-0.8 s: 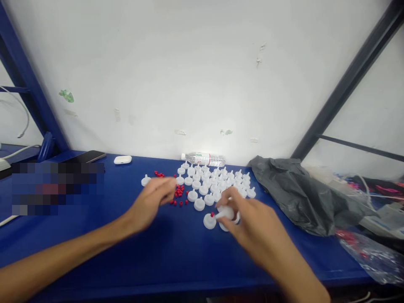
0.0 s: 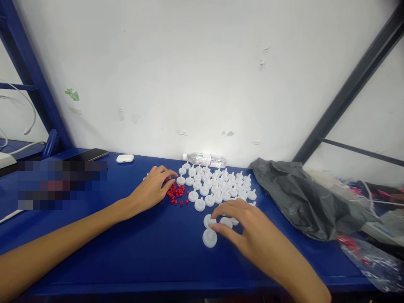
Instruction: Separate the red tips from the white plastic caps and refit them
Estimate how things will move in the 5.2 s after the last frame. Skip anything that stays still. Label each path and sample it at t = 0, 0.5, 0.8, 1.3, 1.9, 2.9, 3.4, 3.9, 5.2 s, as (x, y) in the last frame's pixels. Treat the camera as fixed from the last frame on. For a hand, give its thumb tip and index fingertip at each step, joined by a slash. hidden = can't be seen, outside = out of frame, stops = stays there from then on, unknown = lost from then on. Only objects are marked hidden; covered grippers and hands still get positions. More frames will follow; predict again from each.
white plastic nozzle cap: (209, 221) (213, 202) (200, 211) (238, 194) (212, 219) stops
white plastic nozzle cap: (148, 180) (148, 180) (148, 180) (148, 180) (148, 180) (148, 180) (148, 180) (146, 180) (173, 194)
small red tip: (204, 211) (195, 208) (190, 206) hidden hidden hidden hidden hidden hidden
left hand: (176, 180)/(178, 178) (176, 180)/(181, 180) (189, 209)/(193, 204) (179, 180)/(169, 195) (179, 186)/(182, 186) (171, 173)/(177, 174) (144, 160)/(151, 161) (145, 164)/(153, 166) (173, 173)/(161, 187)
right hand: (214, 225)/(210, 221) (210, 210)/(206, 201) (201, 219)/(193, 193) (234, 200)/(230, 190) (223, 211)/(215, 208) (253, 194)/(246, 190) (250, 197)/(245, 192) (249, 198)/(244, 194) (220, 200)/(212, 197)

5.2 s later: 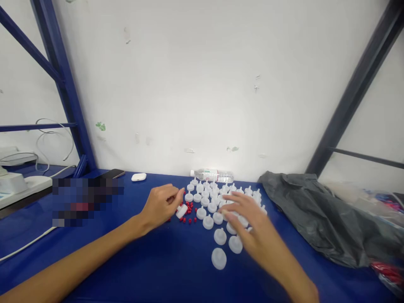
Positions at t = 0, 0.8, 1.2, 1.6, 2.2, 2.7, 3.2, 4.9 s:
white plastic nozzle cap: (182, 210) hidden hidden hidden (218, 209) (212, 218) (208, 215) (181, 200)
small red tip: hidden hidden hidden hidden (192, 207) (202, 217) (201, 213) hidden
left hand: (182, 190)/(171, 204) (174, 188)/(169, 197) (168, 223)/(168, 218) (172, 217)/(168, 215) (196, 209)/(192, 209) (201, 219)/(204, 216) (201, 216)/(203, 216) (192, 196)/(195, 198)
right hand: (226, 216)/(219, 213) (222, 212)/(215, 209) (222, 211)/(216, 207) (220, 212)/(214, 208) (214, 216)/(215, 205) (211, 222)/(212, 210) (210, 221)/(208, 208) unknown

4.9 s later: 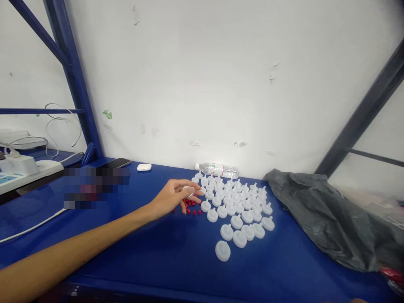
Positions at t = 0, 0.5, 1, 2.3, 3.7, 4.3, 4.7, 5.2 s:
white plastic nozzle cap: (223, 250) (223, 250) (223, 250) (223, 250) (210, 233) (203, 226) (203, 223) (192, 203)
white plastic nozzle cap: (188, 191) (185, 184) (175, 185) hidden (166, 199) stops
left hand: (198, 188)/(200, 191) (193, 182)/(189, 184) (179, 181)/(177, 186) (175, 212)/(176, 207) (210, 227)/(211, 227) (206, 234)/(216, 230) (206, 235)/(214, 231) (202, 196)/(203, 203)

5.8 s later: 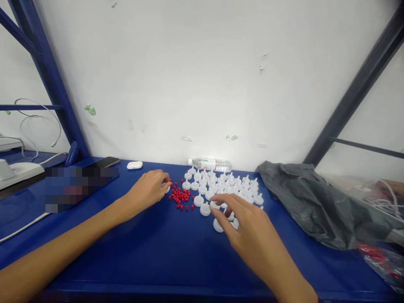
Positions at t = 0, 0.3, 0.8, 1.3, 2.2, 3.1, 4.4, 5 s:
white plastic nozzle cap: (166, 187) hidden hidden hidden hidden (151, 194) stops
white plastic nozzle cap: (205, 210) (205, 210) (205, 210) (206, 211) (194, 209) (187, 211) hidden hidden
left hand: (171, 182)/(167, 186) (155, 184)/(153, 188) (159, 186)/(159, 191) (171, 196)/(168, 198) (191, 194)/(190, 195) (187, 207)/(199, 211) (173, 193)/(174, 194) (170, 196)/(172, 197)
right hand: (216, 209)/(210, 203) (218, 208)/(213, 201) (210, 217)/(205, 208) (205, 217)/(201, 211) (193, 216)/(192, 213) (191, 215)/(189, 223) (199, 208)/(193, 195) (201, 211)/(194, 207)

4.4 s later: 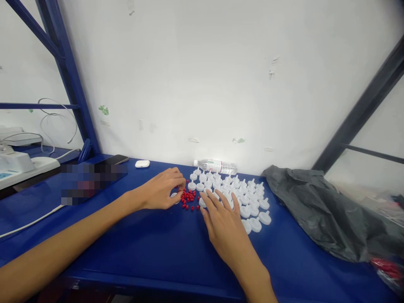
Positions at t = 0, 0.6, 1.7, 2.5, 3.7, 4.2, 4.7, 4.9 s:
white plastic nozzle cap: (203, 202) hidden hidden (194, 208) (190, 213) (191, 208) (155, 215) (149, 214)
small red tip: hidden hidden (199, 201) hidden (189, 224) (189, 216) (155, 213) (149, 206)
left hand: (179, 193)/(181, 194) (177, 195)/(178, 197) (201, 197)/(201, 200) (198, 211)/(205, 213) (184, 210)/(188, 213) (190, 208)/(196, 209) (156, 206)/(159, 211) (145, 200)/(151, 199)
right hand: (205, 209)/(199, 195) (207, 213)/(199, 208) (204, 211)/(193, 208) (196, 213)/(199, 220) (197, 219)/(190, 212) (214, 206)/(206, 204) (229, 229)/(220, 218) (224, 224)/(216, 222)

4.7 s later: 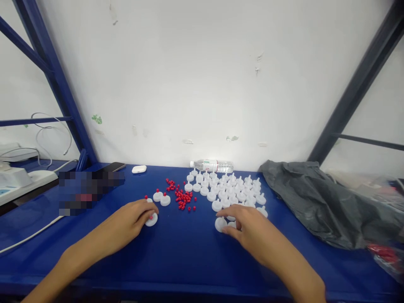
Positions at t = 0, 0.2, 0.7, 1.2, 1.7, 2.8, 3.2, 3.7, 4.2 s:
white plastic nozzle cap: (220, 224) (217, 224) (210, 228) (201, 221) (187, 228) (177, 237) (182, 235) (163, 225) (152, 217)
small red tip: (151, 216) (143, 211) stops
small red tip: hidden hidden hidden (184, 215) hidden hidden hidden (162, 217) (152, 210)
left hand: (152, 210)/(157, 214) (142, 205)/(148, 204) (187, 212)/(190, 207) (183, 218)/(186, 218) (177, 227)/(191, 220) (186, 244)/(191, 237) (184, 232)/(185, 223) (160, 220)/(162, 224) (173, 230)/(180, 219)
right hand: (225, 226)/(216, 216) (220, 222)/(212, 220) (209, 233)/(207, 221) (202, 226)/(195, 214) (188, 232)/(182, 223) (178, 242)/(173, 234) (185, 236)/(179, 230) (206, 222)/(203, 218) (224, 217)/(220, 217)

